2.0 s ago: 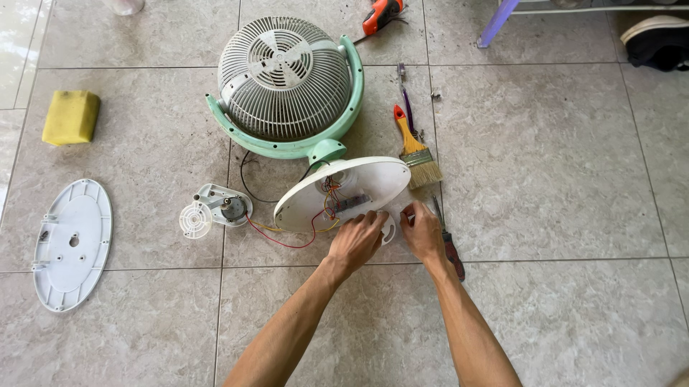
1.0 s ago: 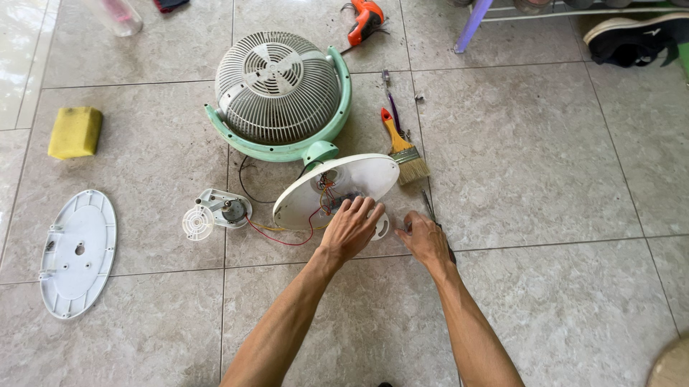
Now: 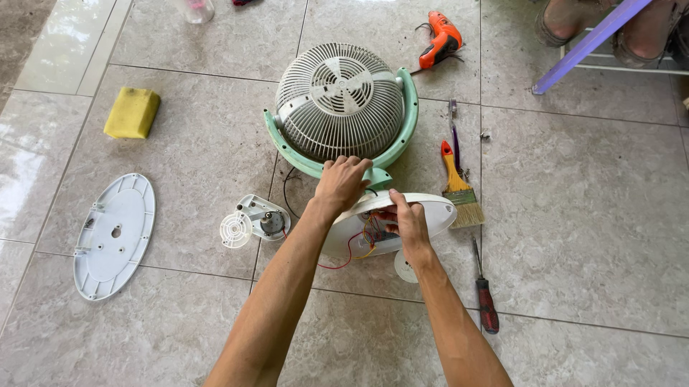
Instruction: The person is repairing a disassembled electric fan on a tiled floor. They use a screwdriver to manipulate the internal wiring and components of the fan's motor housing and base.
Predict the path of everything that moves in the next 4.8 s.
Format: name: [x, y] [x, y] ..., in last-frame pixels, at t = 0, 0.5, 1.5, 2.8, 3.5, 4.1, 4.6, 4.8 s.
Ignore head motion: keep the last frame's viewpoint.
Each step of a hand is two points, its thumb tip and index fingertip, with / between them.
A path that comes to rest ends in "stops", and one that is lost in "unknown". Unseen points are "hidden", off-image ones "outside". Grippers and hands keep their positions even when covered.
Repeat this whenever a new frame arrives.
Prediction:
green and white electric fan: [353, 148] [351, 146] [347, 151] [350, 149] [354, 156] [365, 177] [360, 181] [359, 180]
left hand: [369, 185]/[369, 165] [361, 182]/[373, 160] [376, 223]/[373, 173] [335, 186]/[353, 164] [342, 185]/[359, 164] [345, 202]/[358, 179] [334, 196]/[347, 169] [328, 191]/[344, 167]
right hand: [393, 191]/[379, 204] [392, 194]/[379, 204] [388, 194]/[373, 202] [387, 197]/[373, 202] [399, 207]/[382, 202] [396, 233]/[392, 213] [371, 223]/[363, 196] [363, 216]/[349, 188]

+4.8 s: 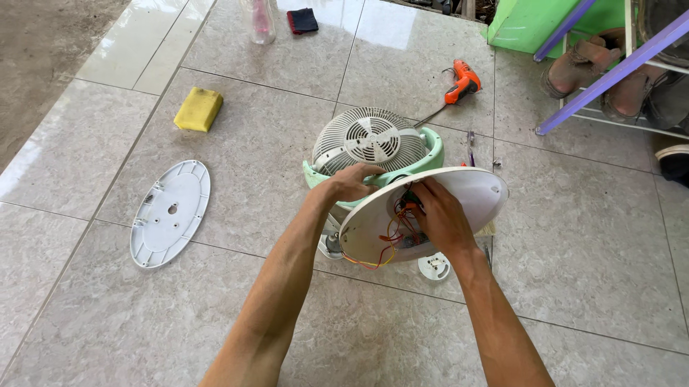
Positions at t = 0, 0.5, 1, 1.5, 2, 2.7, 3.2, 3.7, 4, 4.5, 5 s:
green and white electric fan: [398, 187] [392, 185] [388, 180] [388, 157] [386, 131] [377, 118] [377, 117] [382, 123] [378, 120] [380, 127] [380, 127]
left hand: [376, 192]/[389, 174] [376, 207]/[385, 168] [362, 199]/[365, 147] [358, 179]/[357, 134] [340, 135]/[342, 115] [347, 128]/[345, 119] [350, 128]/[346, 119] [319, 58]/[333, 75] [374, 72]/[356, 46] [415, 105]/[423, 77] [483, 195]/[495, 181]
right hand: [416, 208]/[409, 184] [408, 195]/[404, 181] [401, 189]/[396, 175] [408, 149]/[395, 138] [393, 115]/[382, 103] [375, 91]/[374, 87] [377, 94]/[370, 82] [394, 104]/[379, 91] [389, 93]/[382, 85] [437, 113]/[434, 101] [506, 202]/[506, 189]

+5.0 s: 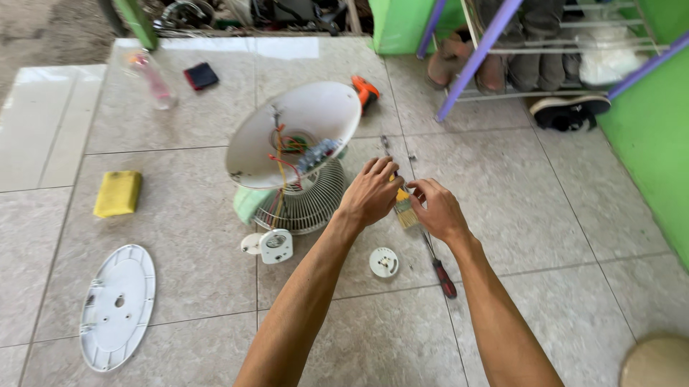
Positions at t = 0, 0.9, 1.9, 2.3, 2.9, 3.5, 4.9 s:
small white plastic disc: [383, 262] [392, 268] [389, 241] [373, 227] [344, 174] [292, 139] [300, 129]
left hand: [394, 196]/[399, 182] [381, 269]/[389, 259] [385, 243]/[383, 237] [367, 229]/[369, 222] [343, 165]/[333, 174] [277, 119]/[285, 120] [286, 174]/[276, 168]
right hand: [413, 197]/[410, 186] [413, 278]/[417, 271] [398, 247]/[396, 244] [379, 220]/[377, 217] [344, 164]/[343, 162] [293, 132]/[293, 127] [303, 112]/[302, 114]

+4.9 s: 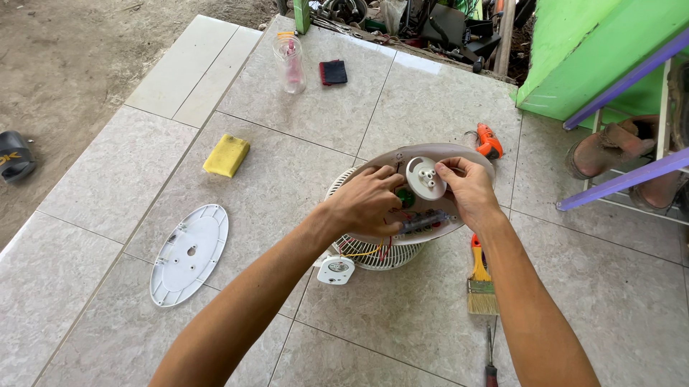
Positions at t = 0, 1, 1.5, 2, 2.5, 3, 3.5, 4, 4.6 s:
small white plastic disc: [425, 178] [420, 176] [424, 192] [420, 195] [419, 194] [436, 183] [407, 197] [420, 195] [405, 199]
left hand: [397, 226]/[387, 211] [390, 231]/[372, 228] [392, 233]/[370, 231] [390, 235]/[371, 227] [392, 233]/[381, 229] [394, 234]/[381, 228] [390, 232]/[382, 225] [389, 231]/[378, 226] [384, 230]/[370, 226]
right hand: [438, 165]/[435, 165] [431, 164]/[428, 162] [433, 178]/[429, 175] [431, 182]/[432, 181] [431, 184]/[438, 185] [444, 171]/[456, 171] [408, 206]/[418, 202] [427, 195]/[436, 193] [415, 195]/[420, 194]

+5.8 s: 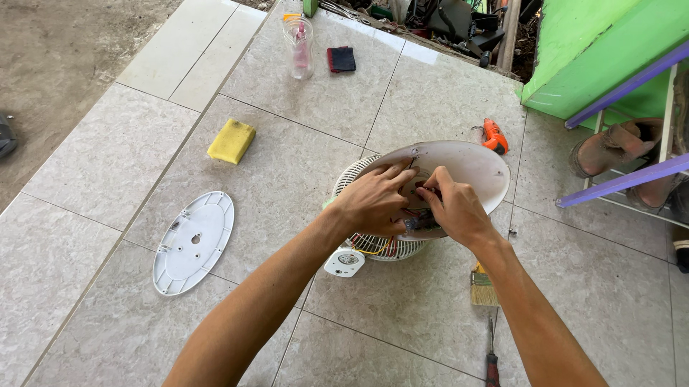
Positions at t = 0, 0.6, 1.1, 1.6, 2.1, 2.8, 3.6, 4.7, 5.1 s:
right hand: [420, 189]/[431, 187] [418, 187]/[431, 186] [419, 182]/[429, 183] [417, 186]/[429, 187] [417, 186]/[429, 184] [439, 189]/[433, 179] [436, 198]/[432, 189] [441, 188]/[443, 184] [439, 194]/[443, 193]

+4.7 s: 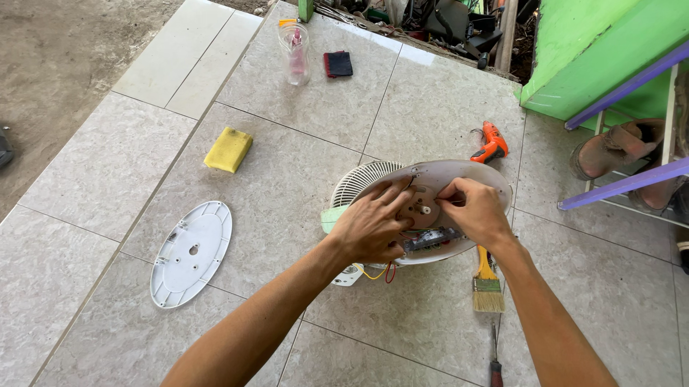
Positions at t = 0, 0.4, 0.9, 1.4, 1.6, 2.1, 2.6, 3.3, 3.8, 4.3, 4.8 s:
right hand: [440, 202]/[443, 197] [439, 207]/[443, 206] [435, 199]/[438, 196] [433, 199]/[435, 195] [432, 202]/[433, 197] [437, 210]/[430, 202] [436, 210]/[430, 200] [434, 212]/[429, 199] [433, 212]/[429, 204] [429, 209]/[431, 202] [429, 216]/[429, 206]

